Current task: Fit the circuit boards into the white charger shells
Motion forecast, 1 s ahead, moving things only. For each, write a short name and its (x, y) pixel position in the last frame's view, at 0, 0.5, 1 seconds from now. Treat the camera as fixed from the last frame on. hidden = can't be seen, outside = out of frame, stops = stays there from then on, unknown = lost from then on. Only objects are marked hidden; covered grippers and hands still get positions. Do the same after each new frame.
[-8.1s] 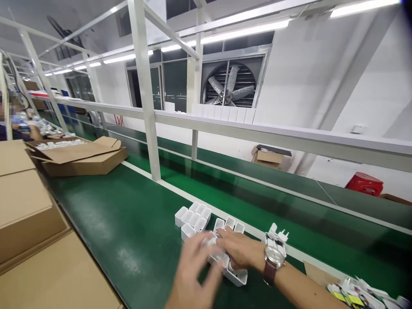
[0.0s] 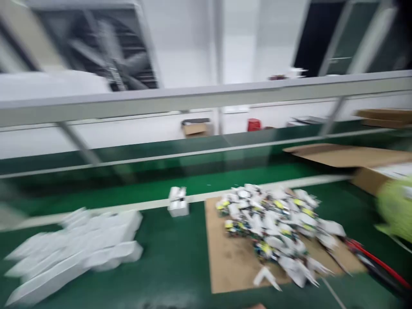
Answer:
bunch of white charger shells: outside (143, 264) (130, 247)

